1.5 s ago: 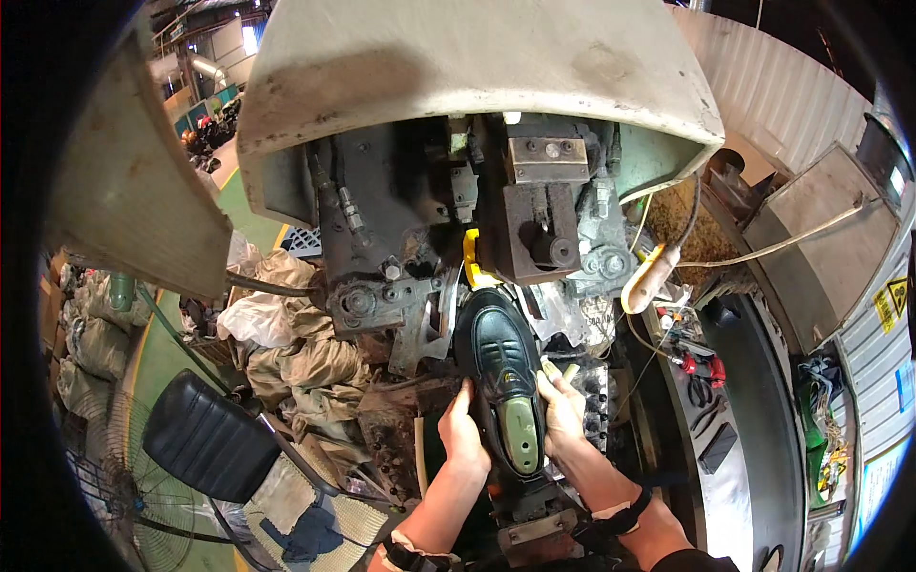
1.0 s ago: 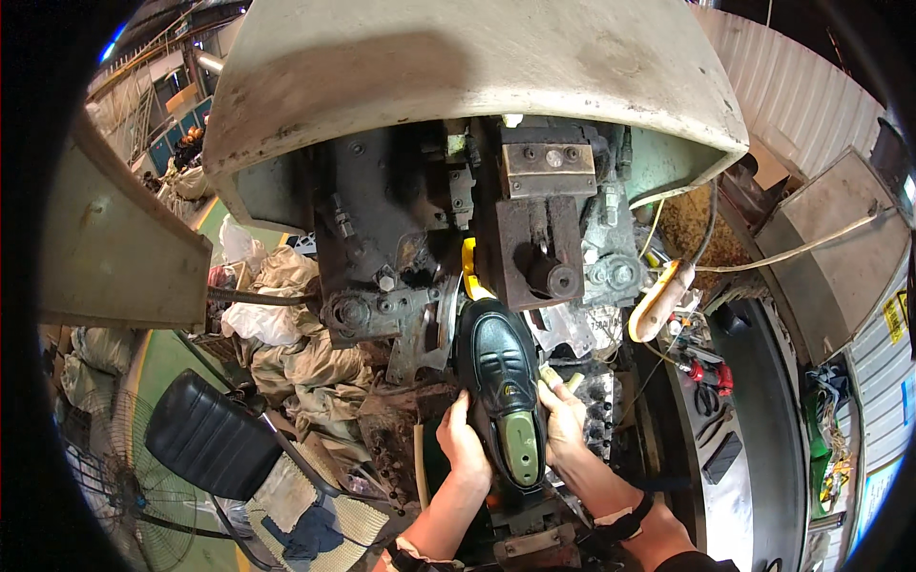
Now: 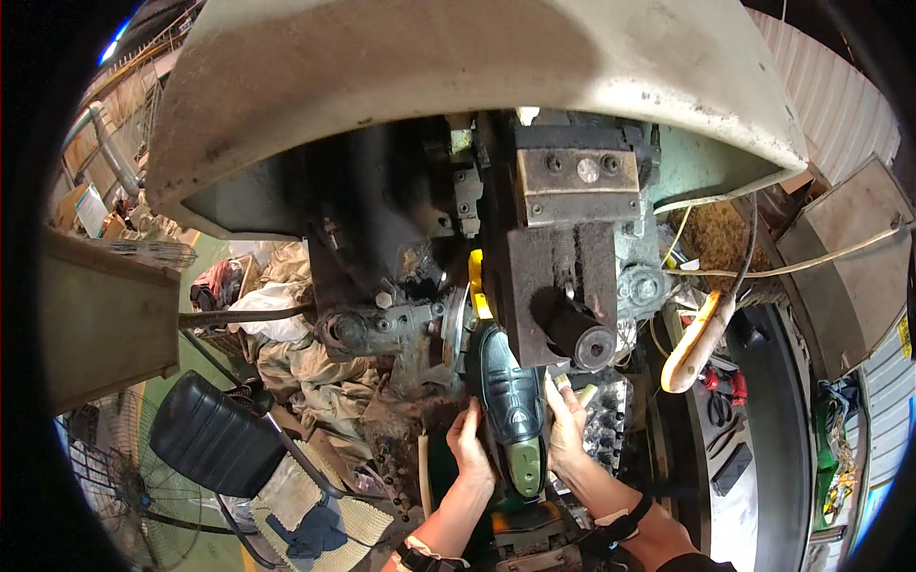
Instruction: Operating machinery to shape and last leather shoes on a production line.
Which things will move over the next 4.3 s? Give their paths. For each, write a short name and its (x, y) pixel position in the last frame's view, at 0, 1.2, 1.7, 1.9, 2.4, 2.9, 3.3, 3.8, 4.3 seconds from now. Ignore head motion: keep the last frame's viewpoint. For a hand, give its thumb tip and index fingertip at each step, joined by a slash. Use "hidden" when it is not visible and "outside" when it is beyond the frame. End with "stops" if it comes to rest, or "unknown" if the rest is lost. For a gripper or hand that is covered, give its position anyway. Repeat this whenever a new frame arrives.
left hand: (471, 399)/(482, 411) (395, 471)/(399, 487) (458, 446)/(428, 415) (553, 442)/(484, 397) (535, 439)/(485, 396) (538, 442)/(483, 398) (538, 441)/(469, 402) (538, 442)/(469, 400) (541, 442)/(485, 400)
right hand: (547, 385)/(548, 371) (600, 465)/(604, 464) (610, 423)/(615, 394) (577, 448)/(579, 420) (584, 440)/(587, 427) (586, 441)/(584, 425) (587, 440)/(588, 427) (587, 440)/(588, 428) (595, 438)/(594, 426)

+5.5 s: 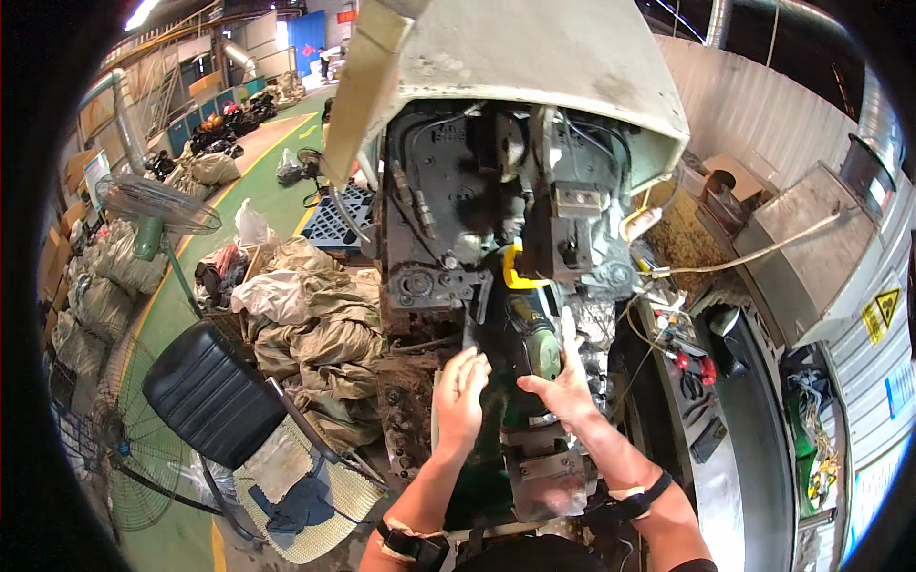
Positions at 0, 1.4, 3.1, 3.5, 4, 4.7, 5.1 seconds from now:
black leather loafer on a green last: (534, 340) (750, 570) outside stops
black leather loafer upper: (727, 355) (727, 355) (714, 541) (681, 536) (653, 518) (634, 527) (617, 498)
green shoe last: hidden hidden (745, 472) (731, 491) (699, 527) (687, 548) (673, 528)
left hand: (475, 366)/(471, 349) (693, 454)/(697, 442) (723, 499)/(733, 502) (742, 480)/(732, 498) (734, 477)/(725, 476) (715, 494)/(708, 486) (705, 441)/(693, 431)
right hand: (521, 380)/(563, 319) outside (745, 552)/(739, 547) (709, 554)/(708, 555) (688, 527)/(717, 538) (678, 553)/(706, 544) (699, 488)/(689, 485)

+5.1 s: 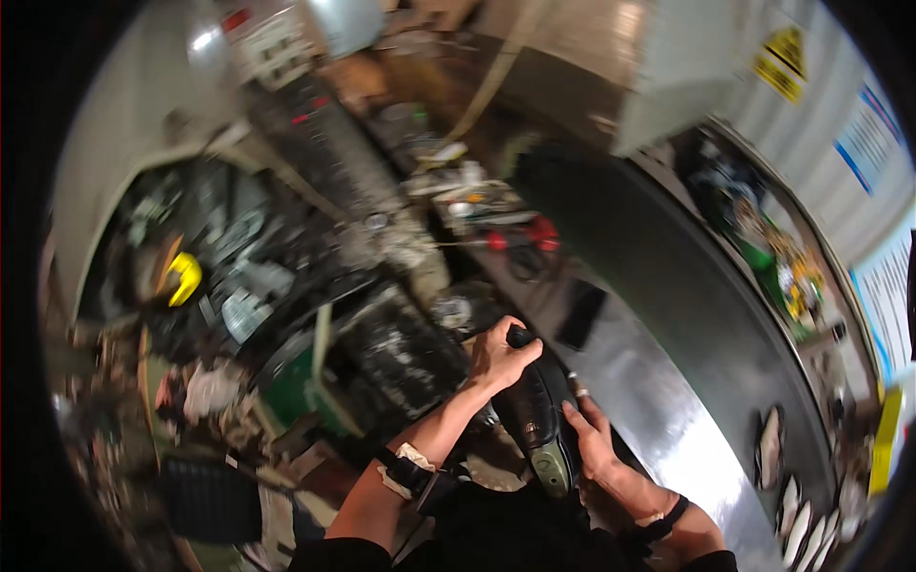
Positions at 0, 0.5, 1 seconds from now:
black leather loafer upper: (535, 410) (326, 382) (298, 347)
green shoe last: (550, 466) (321, 445) (287, 393)
left hand: (539, 343)/(522, 334) (221, 342)/(233, 340) (242, 372)/(255, 368)
right hand: (566, 404)/(571, 392) (311, 382)/(312, 377) (270, 345)/(281, 329)

